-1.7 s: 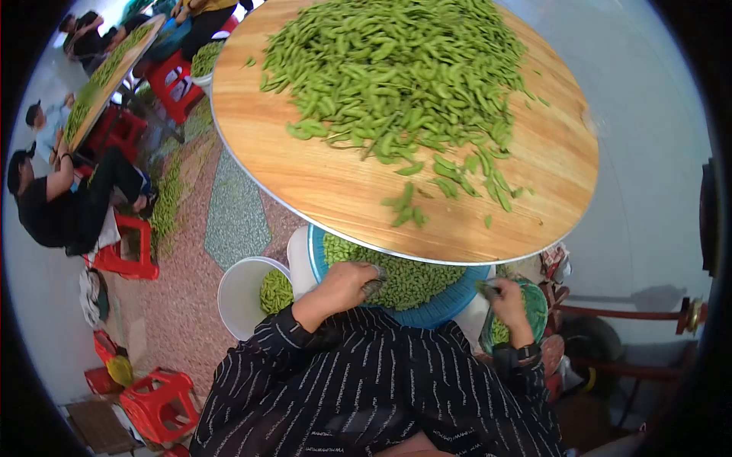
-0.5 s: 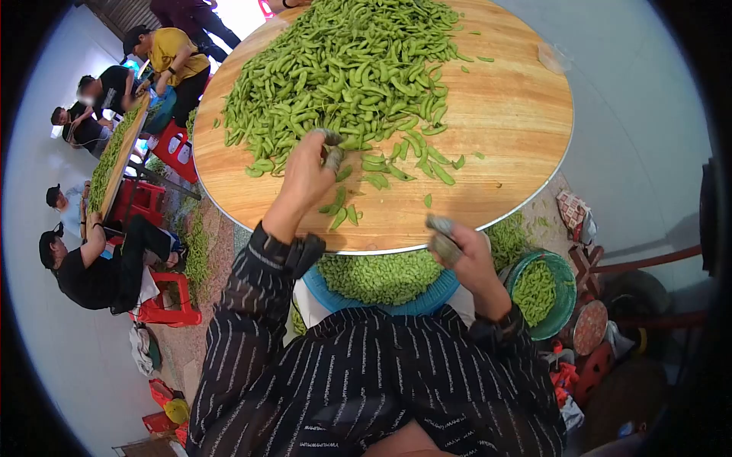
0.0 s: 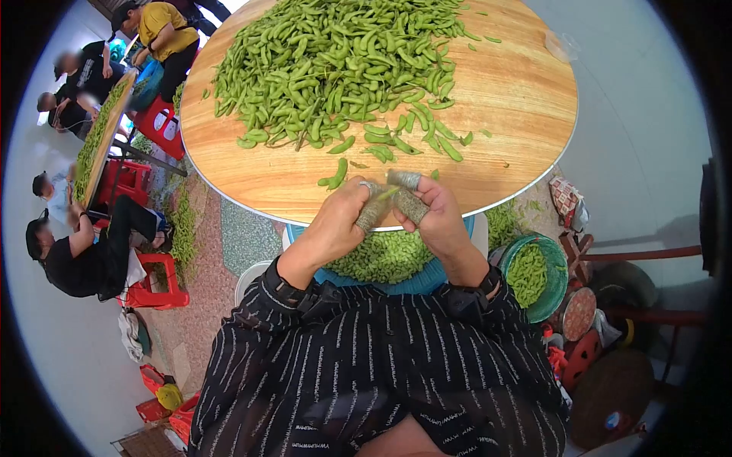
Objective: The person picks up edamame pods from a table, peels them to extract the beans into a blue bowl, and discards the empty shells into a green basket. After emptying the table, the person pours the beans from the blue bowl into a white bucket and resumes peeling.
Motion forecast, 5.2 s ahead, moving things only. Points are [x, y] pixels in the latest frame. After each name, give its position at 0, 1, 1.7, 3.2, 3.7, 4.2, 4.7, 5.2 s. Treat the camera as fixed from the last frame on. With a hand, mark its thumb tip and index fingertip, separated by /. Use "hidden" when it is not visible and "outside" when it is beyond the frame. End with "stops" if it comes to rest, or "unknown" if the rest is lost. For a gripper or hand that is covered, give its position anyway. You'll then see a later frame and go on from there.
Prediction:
green edamame pod: [387, 193] [387, 209] [384, 223] [388, 232] [402, 229] [406, 234] [399, 234] [392, 234]
left hand: [382, 207]/[379, 190] [380, 229]/[383, 209] [392, 231]/[392, 221] [380, 244]/[378, 236] [387, 247]/[394, 234] [392, 252]/[394, 250] [380, 245]/[386, 239] [371, 250]/[376, 230]
right hand: [398, 196]/[390, 183] [397, 220]/[390, 208] [394, 231]/[392, 228] [401, 246]/[402, 235] [408, 237]/[399, 238] [412, 244]/[406, 251] [402, 245]/[404, 250] [392, 243]/[386, 243]

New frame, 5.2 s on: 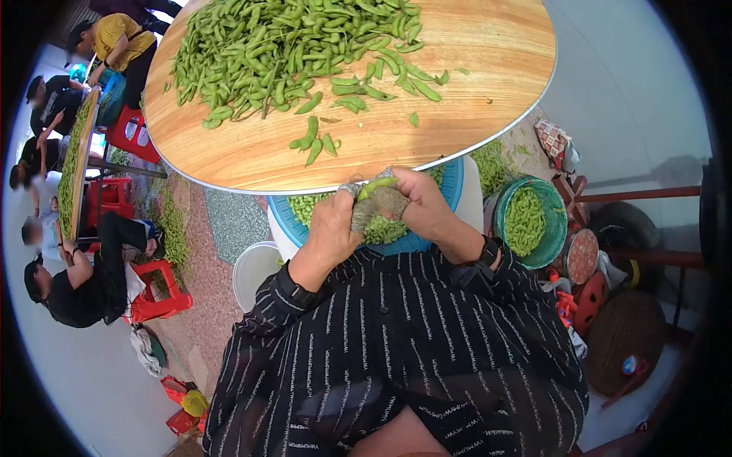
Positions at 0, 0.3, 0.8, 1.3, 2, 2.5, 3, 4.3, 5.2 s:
green edamame pod: [376, 186] [370, 198] [368, 201] [375, 193] [372, 193] [381, 198] hidden hidden hidden
left hand: [356, 208]/[359, 185] [352, 197]/[364, 191] [353, 209]/[355, 218] [355, 208]/[356, 215] [352, 210]/[354, 197] [352, 206]/[352, 193] [334, 215]/[349, 204] [333, 8]/outside [335, 31]/[330, 23]
right hand: [377, 195]/[370, 196] [371, 209]/[363, 201] [370, 210]/[361, 208] [375, 211]/[370, 214] [374, 211]/[367, 208] [381, 216]/[374, 208] [547, 234]/[551, 228] [499, 243]/[501, 244] [491, 238]/[497, 242]

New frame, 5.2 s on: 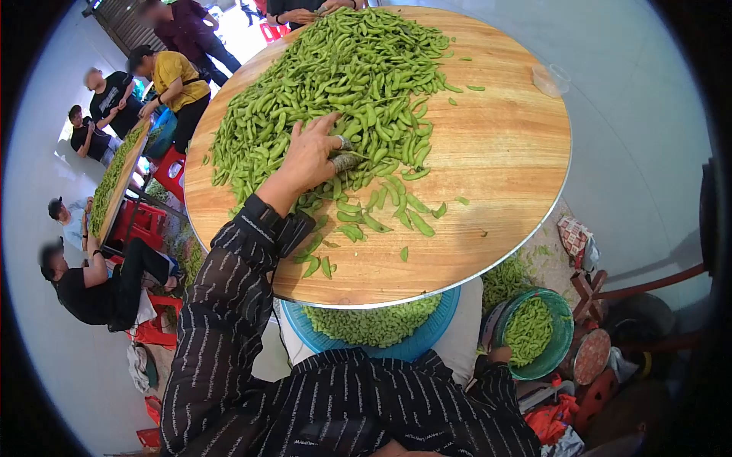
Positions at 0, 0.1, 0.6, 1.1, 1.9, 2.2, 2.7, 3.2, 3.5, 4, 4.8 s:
green plastic basket: [533, 332] [533, 333] [509, 359] [505, 362] [465, 388] stops
green edamame pod: hidden hidden hidden hidden [371, 218] [371, 218] [377, 225] [355, 242] [338, 310] [341, 316] [346, 322]
left hand: [342, 158]/[339, 149] [339, 158]/[337, 148] [332, 167]/[332, 156] [420, 147]/[405, 131] [326, 215]/[330, 202] [376, 220]/[377, 206] [372, 221]/[372, 209] [365, 259]/[367, 247] [341, 313]/[350, 325] [343, 322]/[352, 322] [348, 341]/[358, 330]
right hand: [493, 345]/[499, 350] [495, 351]/[498, 354] [474, 392]/[476, 392] [532, 345]/[530, 344] [433, 255]/[425, 237] [427, 270]/[416, 250] [411, 271]/[405, 257] [407, 288]/[402, 272] [364, 318]/[358, 297] [358, 322]/[350, 307] [361, 327]/[353, 323]

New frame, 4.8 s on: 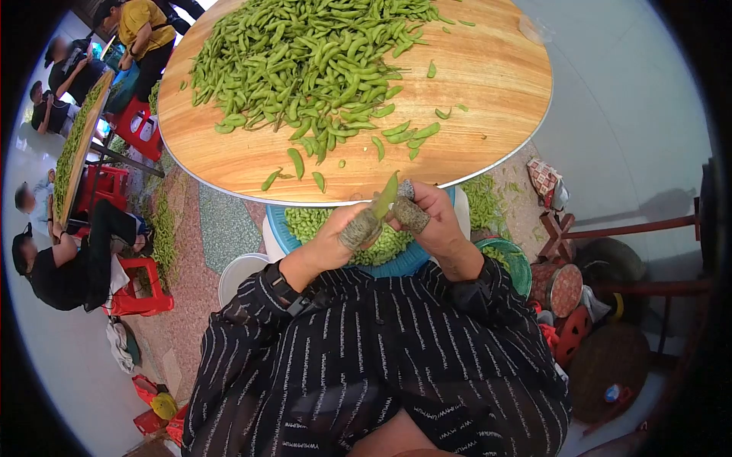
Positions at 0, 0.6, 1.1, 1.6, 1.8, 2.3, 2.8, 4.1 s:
green edamame pod: [387, 195] [381, 185] [383, 189] [390, 197] [390, 200] [383, 215] [377, 216] [371, 213]
left hand: [379, 228]/[385, 218] [372, 213]/[367, 195] [366, 217]/[363, 199] [377, 213]/[385, 212] [361, 197]/[380, 215] [365, 206]/[377, 227] [369, 226]/[374, 235] [363, 233]/[359, 220]
right hand: [393, 209]/[384, 205] [401, 205]/[388, 195] [396, 203]/[385, 199] [392, 209]/[387, 205] [396, 210]/[392, 207] [388, 226]/[383, 218] [394, 232]/[390, 228] [388, 222]/[385, 226]

